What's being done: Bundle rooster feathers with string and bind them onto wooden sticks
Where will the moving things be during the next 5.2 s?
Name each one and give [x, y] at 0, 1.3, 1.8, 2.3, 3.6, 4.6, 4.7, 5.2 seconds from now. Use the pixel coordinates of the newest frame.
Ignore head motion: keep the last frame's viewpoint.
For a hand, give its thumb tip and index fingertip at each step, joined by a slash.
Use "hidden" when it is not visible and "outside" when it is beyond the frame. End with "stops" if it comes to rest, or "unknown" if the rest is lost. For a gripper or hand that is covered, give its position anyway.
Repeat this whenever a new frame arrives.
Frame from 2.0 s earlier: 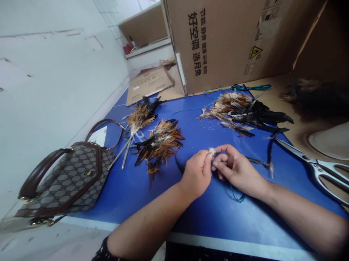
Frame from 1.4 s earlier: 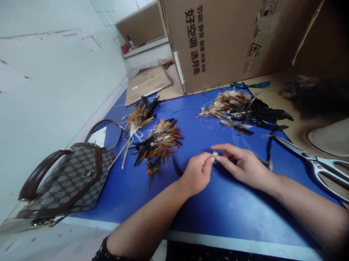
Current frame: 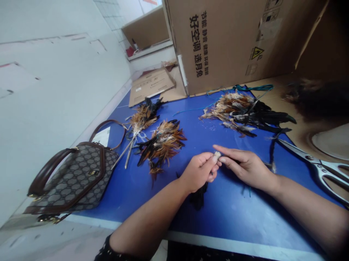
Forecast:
tied black feather bundle: [201, 187] [215, 166] [216, 157] [205, 194] [192, 176] [201, 194] [200, 195] [226, 168]
left hand: [220, 156]/[220, 165] [214, 167]/[217, 174] [217, 160]/[219, 165] [219, 159]/[222, 162] [223, 177]/[226, 182] [217, 156]/[221, 158] [217, 156]/[221, 158] [228, 171]/[227, 178]
right hand: [222, 159]/[212, 148] [225, 175]/[227, 181] [223, 163]/[227, 171] [217, 169]/[227, 180] [227, 168]/[235, 174] [214, 172]/[215, 178] [215, 172]/[217, 178] [226, 162]/[230, 170]

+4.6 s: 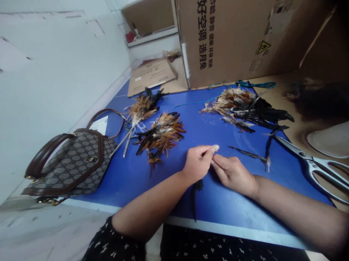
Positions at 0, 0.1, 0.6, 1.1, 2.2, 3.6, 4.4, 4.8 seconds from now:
tied black feather bundle: [198, 184] [197, 184] [223, 160] [200, 184] [205, 183] [194, 189] [185, 199] [191, 191]
left hand: [216, 149]/[219, 151] [216, 149]/[219, 151] [225, 163]/[224, 169] [216, 146]/[219, 143] [216, 144]/[221, 150] [225, 160]/[219, 164] [229, 169]/[231, 170] [227, 161]/[222, 165]
right hand: [212, 163]/[212, 170] [213, 164]/[214, 170] [224, 155]/[228, 162] [219, 162]/[214, 156] [213, 164]/[211, 162] [222, 152]/[229, 158] [219, 161]/[210, 157] [228, 159]/[219, 153]

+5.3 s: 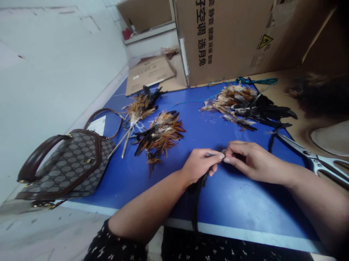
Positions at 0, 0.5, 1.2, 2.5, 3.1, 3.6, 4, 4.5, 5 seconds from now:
tied black feather bundle: [198, 185] [199, 186] [203, 188] [205, 186] [212, 187] [192, 194] [195, 195] [199, 194] [201, 192]
piece of teal string: hidden hidden hidden [215, 154] [211, 157] [221, 159] [222, 156] [223, 154] [219, 155]
left hand: [226, 155]/[222, 163] [224, 155]/[218, 164] [226, 155]/[218, 162] [226, 162]/[218, 168] [225, 161]/[221, 162] [218, 158]/[220, 159] [217, 156]/[222, 156] [217, 156]/[221, 158] [215, 154]/[219, 156]
right hand: [226, 161]/[231, 164] [226, 154]/[230, 156] [225, 158]/[229, 161] [226, 166]/[227, 169] [230, 161]/[224, 156] [225, 158]/[226, 160] [225, 156]/[226, 157] [223, 151]/[225, 154] [226, 157]/[223, 156]

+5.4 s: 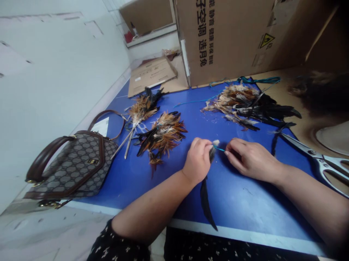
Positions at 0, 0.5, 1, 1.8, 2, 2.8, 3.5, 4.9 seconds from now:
tied black feather bundle: [204, 187] [252, 193] [255, 193] [204, 163] [176, 125] hidden hidden hidden
piece of teal string: [219, 149] [224, 157] hidden hidden hidden hidden hidden hidden
left hand: [210, 146]/[213, 147] [218, 162]/[216, 167] [220, 165]/[220, 173] [216, 144]/[211, 137] [181, 129]/[185, 121] [163, 137]/[156, 125] [180, 153]/[181, 151] [173, 160]/[174, 147]
right hand: [228, 154]/[228, 154] [228, 152]/[233, 155] [230, 151]/[231, 153] [251, 132]/[245, 125] [246, 133]/[241, 125] [232, 140]/[227, 136] [227, 153]/[224, 151] [281, 132]/[264, 131]

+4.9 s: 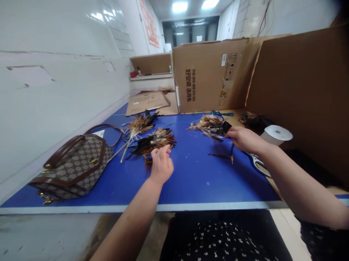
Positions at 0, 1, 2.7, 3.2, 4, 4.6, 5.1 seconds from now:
small bunch of long black feathers: hidden [205, 143] [194, 168] [197, 168] [199, 163] [200, 163] [198, 166]
single black feather: [232, 150] hidden hidden [232, 140] [201, 148] hidden hidden
left hand: [167, 157]/[170, 146] [203, 145]/[205, 146] [195, 140]/[193, 144] [193, 139]/[194, 143] [190, 136]/[191, 143] stops
right hand: [231, 139]/[223, 140] [207, 144]/[208, 146] unknown

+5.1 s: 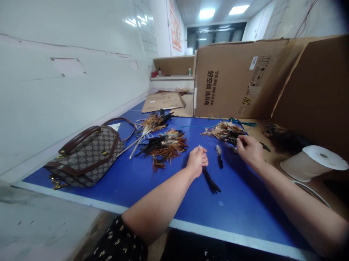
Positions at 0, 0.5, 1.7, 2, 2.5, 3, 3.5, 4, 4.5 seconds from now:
small bunch of long black feathers: [209, 178] [204, 178] [206, 185] [204, 188] stops
tuft of downy dark feathers: [240, 142] [214, 153] [222, 153] [220, 157] stops
left hand: [203, 144]/[204, 152] [211, 148]/[207, 151] [216, 154]/[216, 153] [219, 157]/[220, 160] [216, 151]/[213, 155] [216, 151]/[210, 155] [218, 153]/[215, 155] [219, 154]/[210, 157] [215, 150]/[210, 153]
right hand: [239, 140]/[236, 139] [216, 166]/[212, 167] [226, 155]/[223, 152] [221, 159]/[218, 159] [223, 154]/[223, 162] [222, 156]/[221, 162] [220, 157]/[222, 163] [220, 156]/[221, 165] [222, 154]/[223, 162]

